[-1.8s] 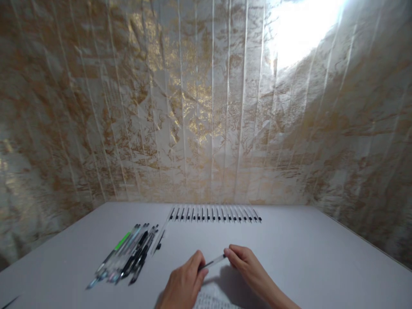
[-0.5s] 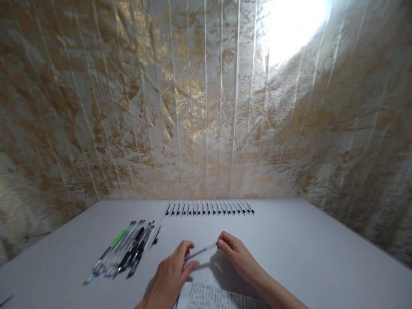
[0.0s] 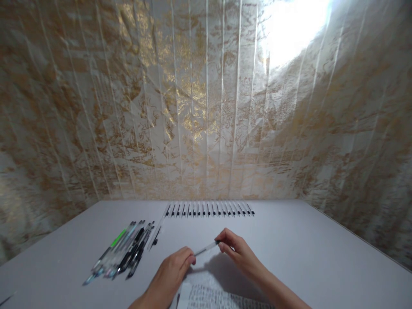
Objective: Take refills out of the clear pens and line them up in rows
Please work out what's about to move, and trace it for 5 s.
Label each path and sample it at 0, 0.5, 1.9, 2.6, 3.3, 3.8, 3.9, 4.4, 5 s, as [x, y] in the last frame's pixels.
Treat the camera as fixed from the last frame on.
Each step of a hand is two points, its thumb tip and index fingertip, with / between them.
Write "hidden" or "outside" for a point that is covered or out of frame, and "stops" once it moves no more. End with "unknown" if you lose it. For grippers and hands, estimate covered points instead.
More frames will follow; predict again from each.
clear pen barrel: [203, 250] [205, 251] [174, 243] [170, 244] [164, 243] [163, 238] [163, 237] stops
black ink refill: [203, 250] [205, 251] [201, 256] [172, 248] [166, 245] [165, 240] stops
left hand: [194, 255]/[195, 270] [195, 255]/[197, 264] [163, 258]/[164, 256] [160, 264]/[166, 250] [154, 261]/[160, 252] [156, 253]/[161, 247] [156, 253]/[161, 246] stops
right hand: [218, 245]/[219, 245] [217, 241]/[222, 248] [214, 226]/[221, 228] [179, 249]/[177, 240] [169, 250]/[171, 239] [168, 245]/[169, 238] stops

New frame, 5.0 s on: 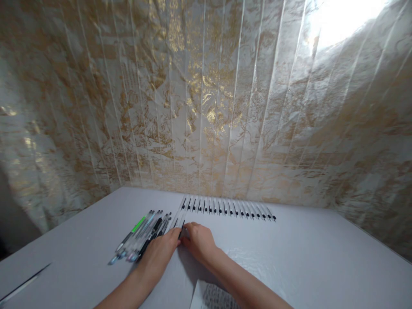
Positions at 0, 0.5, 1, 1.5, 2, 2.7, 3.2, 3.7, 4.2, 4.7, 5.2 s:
small black pen cap: hidden hidden [186, 239] hidden hidden hidden hidden [193, 229] [187, 246] [187, 244] [187, 242]
left hand: [175, 241]/[180, 236] [177, 229]/[184, 218] [182, 243]/[191, 223] [196, 241]/[197, 247] [179, 230]/[177, 218] [173, 244]/[173, 220] [171, 242]/[173, 220] [170, 242]/[173, 218] [172, 247]/[179, 222] [170, 249]/[175, 222] [168, 251]/[174, 225]
right hand: [185, 238]/[184, 230] [190, 233]/[186, 225] [185, 245]/[181, 242] [199, 259]/[194, 242] [194, 232]/[194, 224] [188, 226]/[188, 220] [186, 226]/[186, 220] [199, 227]/[192, 222] [199, 241]/[185, 236] [188, 245]/[185, 244] [195, 242]/[182, 242]

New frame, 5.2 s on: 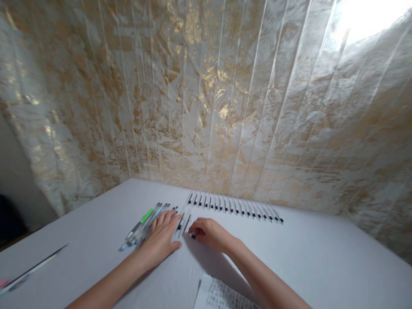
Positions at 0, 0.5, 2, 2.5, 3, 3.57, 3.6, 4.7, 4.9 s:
small black pen cap: [193, 236] [187, 229] stops
clear pen barrel: hidden hidden hidden hidden hidden hidden hidden [203, 227] [228, 248]
black ink refill: hidden hidden hidden hidden hidden hidden hidden [203, 227] [228, 248]
small black pen cap: hidden hidden hidden hidden hidden hidden hidden [216, 224] [243, 245]
left hand: [175, 243]/[180, 218] [175, 242]/[181, 218] [174, 242]/[178, 228] [175, 240]/[178, 236] [175, 241]/[178, 237] [175, 241]/[177, 236] [175, 240]/[177, 235] [194, 228]/[194, 234] [219, 255]/[222, 254]
right hand: [201, 236]/[189, 235] [191, 234]/[187, 229] [191, 232]/[187, 229] [191, 231]/[187, 229] [192, 231]/[187, 229] [192, 231]/[188, 229] [192, 231]/[188, 229] [251, 236]/[252, 254] [243, 244]/[251, 264]

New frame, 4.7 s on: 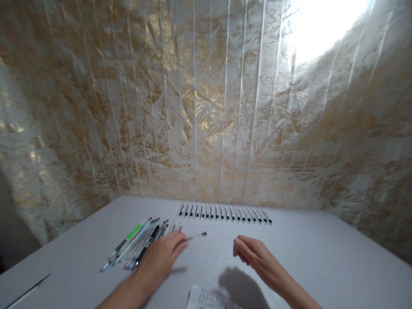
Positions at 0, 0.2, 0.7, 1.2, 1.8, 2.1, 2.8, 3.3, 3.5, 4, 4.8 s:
clear pen barrel: [191, 238] [215, 257] [218, 268] [218, 265] [215, 262] [213, 264] [219, 265] [215, 257] [217, 256] [213, 255] [206, 263]
black ink refill: [191, 238] [215, 257] [218, 268] [218, 265] [213, 263] [212, 264] [217, 266] [214, 257] [215, 257] [212, 256] [230, 250]
small black pen cap: [204, 233] [229, 251] hidden hidden hidden hidden hidden [233, 251] [232, 250] [234, 248] hidden
left hand: [181, 240]/[183, 246] [208, 264]/[211, 264] [208, 277]/[213, 275] [203, 262]/[205, 268] [166, 251]/[175, 232] [167, 249]/[175, 230] [203, 273]/[206, 272] [201, 263]/[203, 263] [201, 259]/[200, 272] [200, 261]/[205, 268] [192, 269]/[197, 275]
right hand: [234, 241]/[238, 259] [228, 249]/[237, 270] [227, 252]/[239, 267] [230, 252]/[237, 263] [232, 249]/[240, 263] [232, 250]/[240, 264] [233, 246]/[242, 262] [232, 246]/[237, 256] [232, 247]/[236, 254] [234, 246]/[236, 249] [245, 233]/[247, 243]

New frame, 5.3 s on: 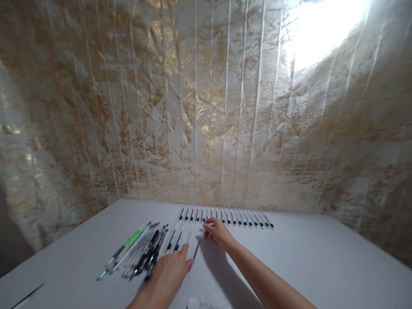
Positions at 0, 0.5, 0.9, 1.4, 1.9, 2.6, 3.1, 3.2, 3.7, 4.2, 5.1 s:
clear pen barrel: [188, 241] [186, 250] [182, 248] [183, 247] stops
black ink refill: [197, 247] [188, 253] [185, 250] [185, 248] [185, 247] [185, 246] stops
left hand: [185, 264]/[187, 252] [177, 272]/[185, 256] [169, 263]/[178, 257] [172, 260]/[180, 254] [174, 255]/[180, 251] [175, 254]/[181, 249] [174, 254]/[181, 249] [174, 254]/[181, 249] [172, 254]/[181, 250] [177, 232]/[183, 224] [165, 242]/[166, 224]
right hand: [206, 226]/[205, 229] [188, 272]/[191, 256] [183, 266]/[188, 253] [185, 263]/[187, 252] [186, 259]/[187, 249] [185, 260]/[187, 250] [186, 256]/[188, 247] [186, 257]/[188, 247] [184, 257]/[187, 247] [189, 246]/[184, 237] [194, 240]/[194, 232]

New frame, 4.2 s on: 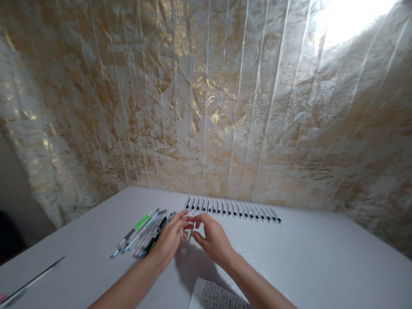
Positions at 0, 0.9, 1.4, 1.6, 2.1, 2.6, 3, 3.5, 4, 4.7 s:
small black pen cap: hidden hidden hidden hidden [207, 235] [198, 238] [193, 242] [192, 238] [193, 234] [192, 235]
left hand: [184, 219]/[190, 212] [172, 228]/[173, 211] [175, 230]/[175, 214] stops
right hand: [196, 233]/[191, 225] [200, 228]/[200, 221] [199, 228]/[198, 221] [207, 229]/[200, 222] [222, 237]/[208, 234] [203, 244]/[195, 240] [199, 246]/[194, 239] [196, 245]/[192, 240] [197, 237]/[194, 234] [199, 235]/[194, 233]

